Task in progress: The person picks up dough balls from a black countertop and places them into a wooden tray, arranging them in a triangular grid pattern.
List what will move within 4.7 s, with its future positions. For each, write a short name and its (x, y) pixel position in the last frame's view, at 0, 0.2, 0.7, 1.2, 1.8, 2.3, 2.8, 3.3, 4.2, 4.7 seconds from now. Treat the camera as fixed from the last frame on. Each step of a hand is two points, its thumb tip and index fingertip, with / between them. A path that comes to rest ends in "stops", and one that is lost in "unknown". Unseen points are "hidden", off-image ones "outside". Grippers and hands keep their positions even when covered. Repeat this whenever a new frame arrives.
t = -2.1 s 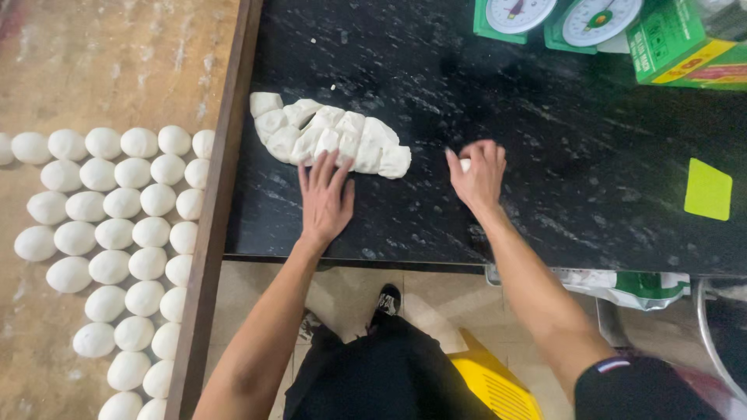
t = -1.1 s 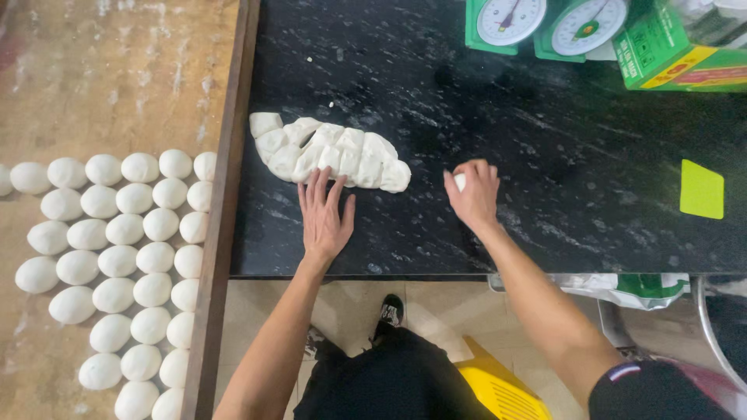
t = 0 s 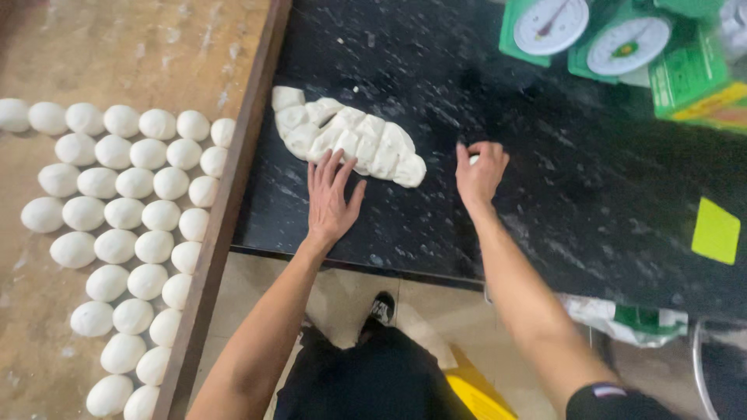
white dough ball: (475, 160) (469, 189) (237, 210) (89, 339) stops
white dough ball: (410, 170) (410, 170) (410, 170) (410, 170) (410, 170) (435, 187) (475, 160) (476, 166) (445, 195) (442, 196)
left hand: (363, 187)/(355, 161) (335, 183)/(322, 157) (100, 248)/(66, 234) outside (297, 167)/(276, 139) (382, 181)/(390, 152) (385, 181)/(388, 152) stops
right hand: (460, 147)/(470, 149) (453, 193)/(471, 176) (234, 233)/(218, 200) (79, 336)/(10, 304) (409, 136)/(419, 142) (427, 181)/(441, 178) (459, 144)/(477, 145) (457, 157)/(470, 155) (433, 192)/(441, 185) (429, 190)/(437, 184)

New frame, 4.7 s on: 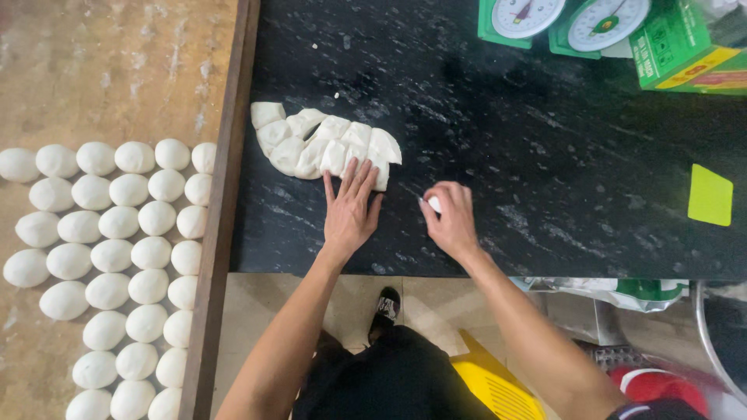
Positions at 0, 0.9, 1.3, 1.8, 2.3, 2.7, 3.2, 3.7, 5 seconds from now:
white dough ball: (437, 204) (442, 175) (471, 151) (393, 171) outside outside stops
white dough ball: (386, 147) (386, 147) (386, 147) (386, 147) (386, 147) (386, 147) (386, 147) (432, 153) (432, 175)
left hand: (380, 197)/(375, 167) (378, 193)/(369, 160) (378, 189)/(372, 160) (273, 193)/(250, 171) outside outside/(1, 320) (306, 174)/(301, 159) (380, 173)/(376, 142) (354, 186)/(341, 156)
right hand: (422, 199)/(430, 191) (426, 171)/(436, 169) (454, 142)/(464, 144) (388, 187)/(388, 159) outside (97, 334)/(63, 314) (388, 120)/(391, 115) (429, 141)/(443, 130) (411, 176)/(424, 172)

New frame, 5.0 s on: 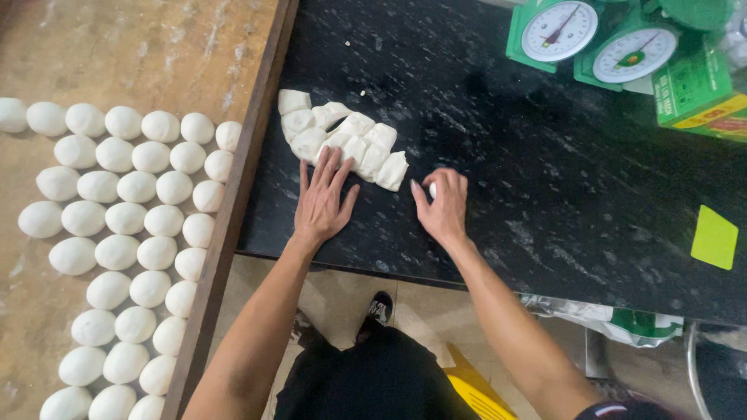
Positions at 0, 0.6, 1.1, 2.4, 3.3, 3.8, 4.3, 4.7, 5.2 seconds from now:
white dough ball: (434, 190) (425, 196) (429, 198) (42, 275) (54, 280) stops
white dough ball: (392, 171) (392, 171) (392, 171) (392, 171) (392, 163) (445, 192) (417, 169) (446, 162) (450, 167)
left hand: (356, 190)/(348, 159) (357, 190)/(344, 156) (358, 193)/(343, 157) outside (345, 171)/(346, 156) (359, 181)/(365, 166) (362, 176)/(355, 155) stops
right hand: (414, 188)/(427, 186) (415, 188)/(423, 184) (417, 192)/(426, 186) (61, 288)/outside (378, 168)/(405, 154) (435, 193)/(456, 169) (394, 160)/(414, 157) (428, 151)/(443, 147) (435, 154)/(445, 155)

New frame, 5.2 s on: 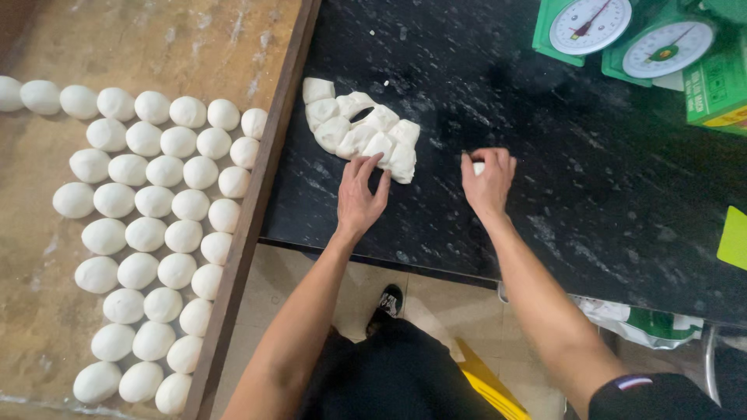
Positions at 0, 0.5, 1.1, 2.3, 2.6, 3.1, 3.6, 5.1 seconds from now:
white dough ball: (479, 168) (481, 162) (480, 155) (57, 310) stops
white dough ball: (402, 166) (402, 166) (402, 166) (402, 166) (402, 166) (387, 152) (467, 203) (432, 156)
left hand: (388, 173)/(381, 154) (388, 177)/(380, 156) (387, 174)/(375, 150) outside (126, 214)/(119, 196) (363, 163)/(372, 138) (369, 171)/(373, 150) (363, 175)/(361, 159)
right hand: (463, 154)/(473, 156) (464, 147)/(475, 148) (458, 144)/(473, 147) (92, 302)/(30, 262) (242, 171)/(239, 152) (379, 146)/(399, 146) (464, 192)/(470, 182) (413, 147)/(427, 152)

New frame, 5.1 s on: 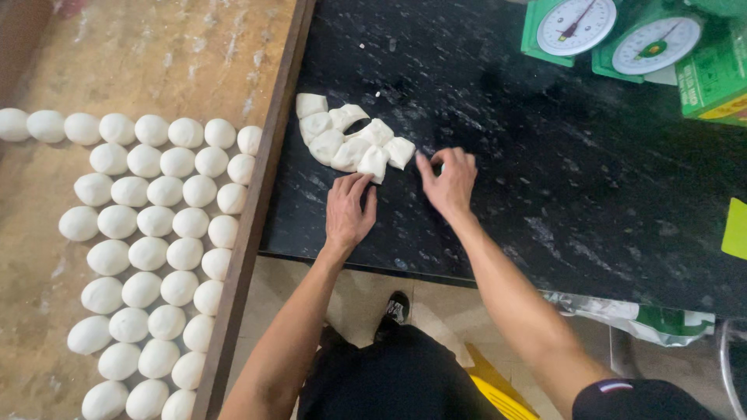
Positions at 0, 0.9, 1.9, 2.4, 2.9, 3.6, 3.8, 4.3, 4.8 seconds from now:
white dough ball: (440, 169) (470, 152) (405, 158) (32, 264) (57, 251) stops
white dough ball: (399, 152) (399, 152) (399, 152) (399, 152) (399, 152) (461, 169) (451, 188) (419, 206) (418, 186)
left hand: (373, 190)/(371, 175) (378, 188)/(371, 172) (228, 188)/(214, 172) (19, 321)/(8, 308) (190, 193)/(188, 176) (383, 174)/(384, 149) (370, 180)/(372, 155) (345, 166)/(341, 140) (343, 158)/(340, 134)
right hand: (420, 160)/(435, 164) (452, 146)/(464, 148) (404, 170)/(404, 142) (61, 267)/(31, 245) (325, 125)/(324, 113) (450, 159)/(466, 155) (446, 182)/(453, 174) (408, 206)/(415, 197) (405, 183)/(414, 180)

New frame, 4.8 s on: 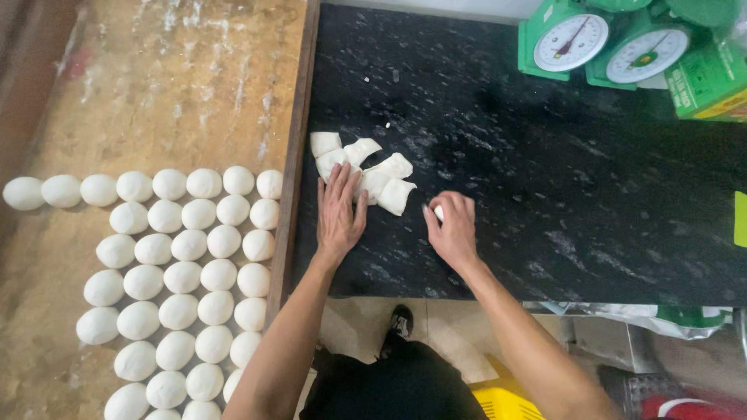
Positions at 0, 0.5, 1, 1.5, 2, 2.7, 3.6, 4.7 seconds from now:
white dough ball: (439, 213) (444, 202) (448, 209) (473, 195) (241, 189) (89, 218) stops
white dough ball: (396, 196) (396, 196) (396, 196) (396, 196) (396, 196) (396, 196) (443, 215) (426, 196)
left hand: (364, 195)/(358, 172) (367, 193)/(359, 169) (370, 197)/(361, 172) (358, 195)/(341, 171) (168, 216)/(155, 198) (175, 221)/(167, 204) (359, 205)/(368, 182) (374, 205)/(371, 181)
right hand: (425, 211)/(433, 207) (431, 200)/(439, 193) (433, 206)/(442, 201) (459, 201)/(478, 181) (248, 204)/(241, 168) (227, 158)/(225, 133) (433, 208)/(455, 190) (399, 201)/(420, 191)

